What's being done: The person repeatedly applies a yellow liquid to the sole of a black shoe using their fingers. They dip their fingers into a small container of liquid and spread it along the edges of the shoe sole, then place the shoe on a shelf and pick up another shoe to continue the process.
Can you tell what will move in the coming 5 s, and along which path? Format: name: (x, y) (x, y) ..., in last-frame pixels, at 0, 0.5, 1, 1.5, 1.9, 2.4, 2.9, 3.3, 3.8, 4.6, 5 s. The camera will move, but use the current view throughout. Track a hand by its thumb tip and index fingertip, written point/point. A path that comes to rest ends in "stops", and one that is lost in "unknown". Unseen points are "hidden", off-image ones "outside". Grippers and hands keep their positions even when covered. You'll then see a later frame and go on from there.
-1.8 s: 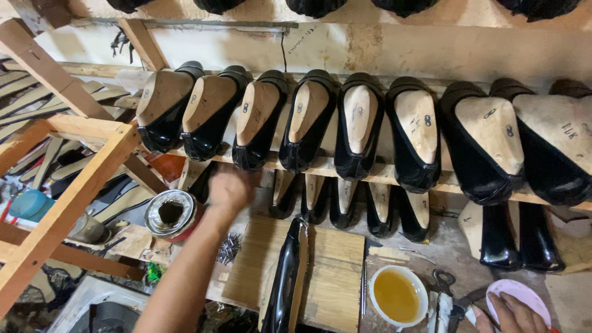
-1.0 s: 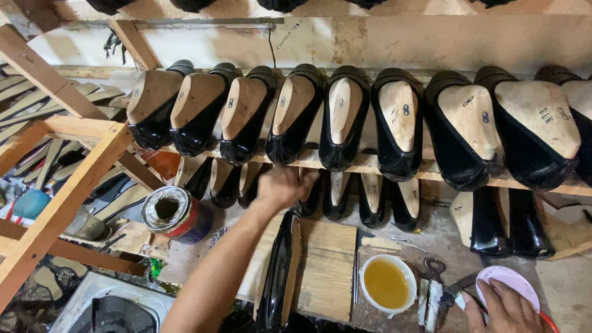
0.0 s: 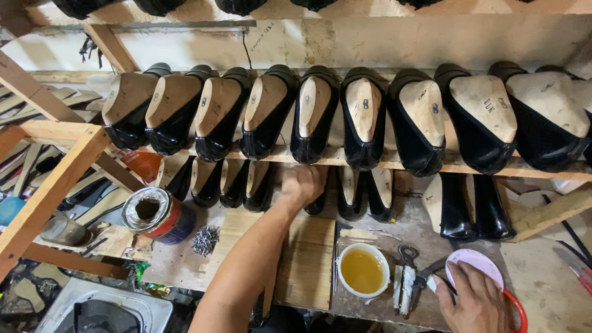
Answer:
black shoe on wooden last with tan sole: (265, 301) (265, 301) (265, 301) (265, 301) (265, 301) (265, 301) (255, 291) outside outside outside outside
black shoe on wooden last: (314, 190) (292, 193) (286, 184) stops
black shoe on wooden last: (351, 192) (351, 192) (327, 192) (313, 187) stops
black shoe on wooden last: (380, 194) (380, 194) (380, 194) (381, 196) (362, 194) (342, 191) stops
left hand: (321, 166)/(310, 170) (313, 172)/(296, 169) (352, 177)/(329, 175) (392, 186)/(361, 200) (378, 185)/(365, 175) (306, 206)/(293, 185) (275, 268)/(249, 236) outside/(300, 325) outside/(303, 326) outside outside/(314, 332)
right hand: (439, 280)/(451, 262) (436, 283)/(448, 265) (437, 281)/(450, 265) (436, 282)/(450, 265) (435, 281)/(449, 263) (435, 279)/(448, 259) (458, 276)/(461, 256) (363, 295)/(374, 270) (364, 290)/(374, 265) outside outside

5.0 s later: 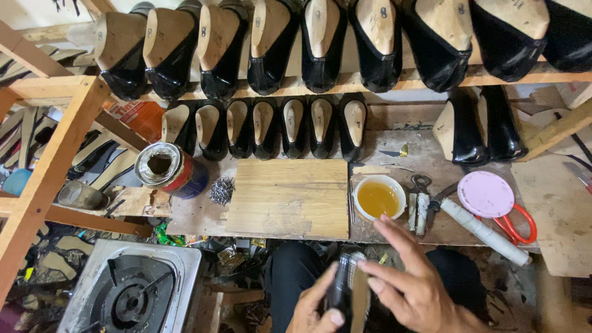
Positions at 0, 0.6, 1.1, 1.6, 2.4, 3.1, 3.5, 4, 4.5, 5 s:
black shoe on wooden last with tan sole: (349, 298) (335, 296) (348, 306) (351, 307) (343, 299) (335, 293) (344, 296) (346, 300) (322, 288) (327, 278)
left hand: (338, 309)/(335, 261) (325, 306)/(314, 258) (352, 332)/(336, 275) (354, 332)/(338, 273) (330, 294)/(324, 251) (312, 289)/(318, 255) (328, 293)/(332, 258) (329, 287)/(336, 257) (301, 267)/(320, 254) (311, 271)/(314, 243)
right hand: (373, 282)/(364, 268) (377, 217)/(388, 219) (365, 297)/(348, 270) (362, 308)/(348, 289) (363, 275)/(353, 262) (372, 264)/(366, 265) (354, 295)/(342, 274) (358, 292)/(345, 276) (359, 270)/(360, 255) (383, 224)/(390, 216)

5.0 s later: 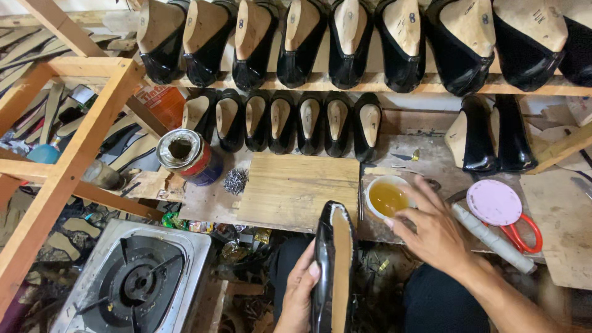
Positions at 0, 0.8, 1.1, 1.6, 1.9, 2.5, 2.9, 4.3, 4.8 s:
black shoe on wooden last with tan sole: (334, 271) (357, 272) (351, 268) (333, 269) (343, 272) (351, 257) (360, 264) (365, 270) (336, 257)
left hand: (317, 265)/(320, 239) (339, 268)/(342, 236) (331, 263)/(335, 235) (309, 260)/(324, 241) (322, 267)/(327, 241) (333, 259)/(334, 225) (344, 258)/(344, 226) (350, 282)/(342, 240) (316, 276)/(310, 233)
right hand: (390, 226)/(396, 220) (368, 313)/(355, 293) outside/(345, 324) (353, 329)/(338, 312) (379, 222)/(389, 195) (362, 328)/(346, 310) (368, 330)/(355, 321) (373, 331)/(366, 316) (373, 332)/(379, 283)

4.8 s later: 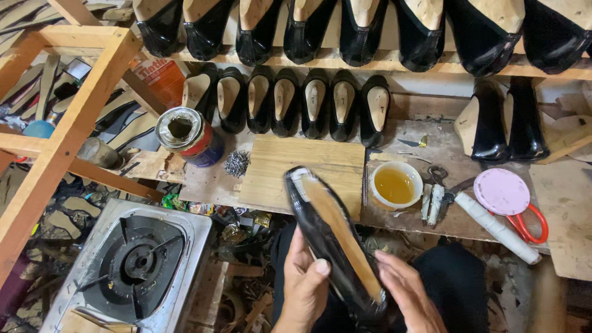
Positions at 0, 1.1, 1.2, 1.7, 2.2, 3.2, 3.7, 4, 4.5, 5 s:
black shoe on wooden last with tan sole: (338, 242) (326, 267) (333, 267) (339, 269) (344, 269) (334, 266) (342, 267) (342, 267) (331, 261) (334, 264)
left hand: (317, 261)/(312, 218) (300, 258)/(321, 232) (309, 263)/(329, 234) (317, 270)/(332, 240) (322, 269)/(335, 240) (309, 261)/(327, 234) (320, 267)/(332, 238) (322, 265)/(334, 237) (310, 255)/(322, 228) (309, 258)/(323, 231)
right hand: (372, 316)/(380, 269) (386, 231)/(380, 230) (380, 250)/(366, 229) (373, 244)/(364, 218) (363, 247)/(359, 220) (377, 242)/(366, 218) (363, 242)/(356, 221) (360, 247)/(353, 226) (386, 202)/(395, 178) (393, 207)/(399, 201)

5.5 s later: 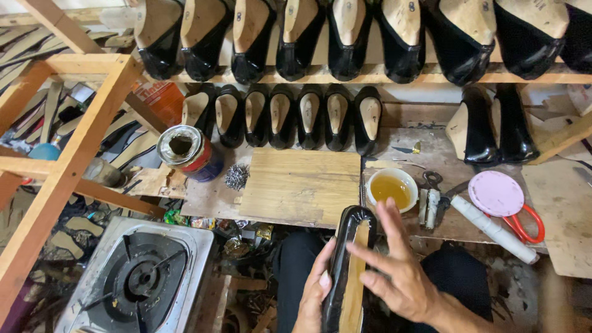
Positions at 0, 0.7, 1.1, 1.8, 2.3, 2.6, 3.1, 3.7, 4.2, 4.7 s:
black shoe on wooden last with tan sole: (350, 273) (342, 272) (335, 273) (354, 269) (350, 270) (345, 268) (354, 263) (359, 266) (363, 270) (363, 270)
left hand: (326, 275)/(335, 241) (319, 263)/(327, 235) (307, 266)/(321, 236) (327, 258)/(339, 232) (326, 253)/(336, 231) (324, 252)/(333, 229) (331, 248)/(340, 226) (334, 245)/(347, 227) (335, 245)/(357, 233) (343, 254)/(350, 230)
right hand: (365, 276)/(348, 247) (373, 239)/(373, 221) (387, 210)/(393, 207) (354, 332)/(341, 315) (379, 256)/(377, 246) (395, 213)/(404, 206) (357, 320)/(339, 306) outside/(347, 317) outside/(346, 319) (368, 332)/(358, 331)

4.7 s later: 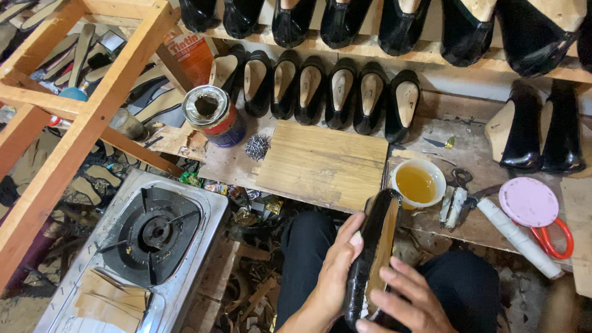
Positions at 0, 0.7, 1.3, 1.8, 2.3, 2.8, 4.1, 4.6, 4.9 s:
black shoe on wooden last with tan sole: (372, 259) (362, 257) (334, 256) (354, 254) (345, 248) (356, 259) (447, 150) (465, 121) (464, 121)
left hand: (354, 240)/(364, 218) (339, 248)/(350, 215) (310, 249)/(329, 221) (330, 239)/(349, 219) (322, 228)/(339, 209) (335, 250)/(348, 225) (319, 280)/(340, 270) unknown
right hand: (368, 319)/(359, 316) (391, 268)/(387, 249) (408, 205)/(419, 209) (358, 289)/(347, 270) (348, 316)/(341, 300) (374, 253)/(371, 224) (473, 197)/(503, 171) (469, 133)/(511, 125) (468, 128)/(512, 124)

